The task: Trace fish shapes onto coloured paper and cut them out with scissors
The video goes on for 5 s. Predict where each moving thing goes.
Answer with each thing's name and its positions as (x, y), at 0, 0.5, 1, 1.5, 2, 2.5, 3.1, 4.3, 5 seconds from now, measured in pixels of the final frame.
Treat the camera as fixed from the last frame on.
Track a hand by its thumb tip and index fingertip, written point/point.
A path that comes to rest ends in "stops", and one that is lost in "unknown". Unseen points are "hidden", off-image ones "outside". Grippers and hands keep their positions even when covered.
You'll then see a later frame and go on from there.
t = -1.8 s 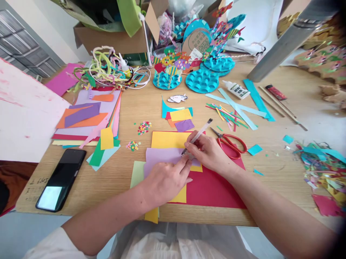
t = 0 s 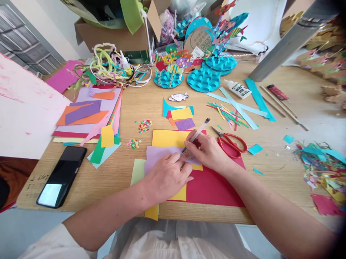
translucent pen with black tip: (196, 135) (198, 134) (200, 132) (201, 132) (202, 131) (203, 132) (204, 131) stops
left hand: (190, 177)/(184, 172) (192, 177)/(186, 171) (193, 178)/(186, 171) (197, 178)/(188, 169) (204, 179)/(191, 170) (204, 177)/(193, 159) stops
right hand: (187, 144)/(188, 146) (188, 143)/(189, 145) (191, 141)/(192, 143) (192, 142)/(193, 143) (193, 142)/(194, 143) stops

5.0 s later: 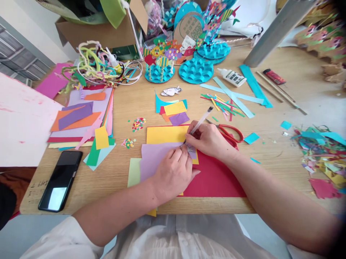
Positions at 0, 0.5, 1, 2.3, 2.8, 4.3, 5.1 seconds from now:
translucent pen with black tip: (198, 124) (200, 123) (201, 122) (201, 122) (201, 124) (210, 127) (211, 128)
right hand: (188, 137)/(190, 138) (189, 136)/(192, 137) (190, 136)/(193, 137) (192, 137)/(195, 137) (192, 138)/(195, 139) (194, 137)/(198, 140) (194, 138)/(198, 141)

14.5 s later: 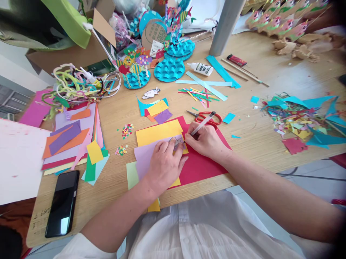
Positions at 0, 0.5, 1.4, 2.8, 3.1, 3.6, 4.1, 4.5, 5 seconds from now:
translucent pen with black tip: (201, 125) (200, 125) (206, 123) (197, 131) (197, 132) (198, 132) (198, 132) (199, 131) (200, 128)
left hand: (186, 157)/(183, 145) (186, 157)/(182, 144) (186, 156)/(183, 144) (170, 151)/(178, 144) (170, 151)/(178, 144) (172, 150)/(178, 143) stops
right hand: (188, 136)/(192, 139) (188, 136)/(193, 139) (189, 135)/(194, 137) (181, 140)/(185, 142) (182, 139)/(186, 142) (183, 139)/(187, 142) stops

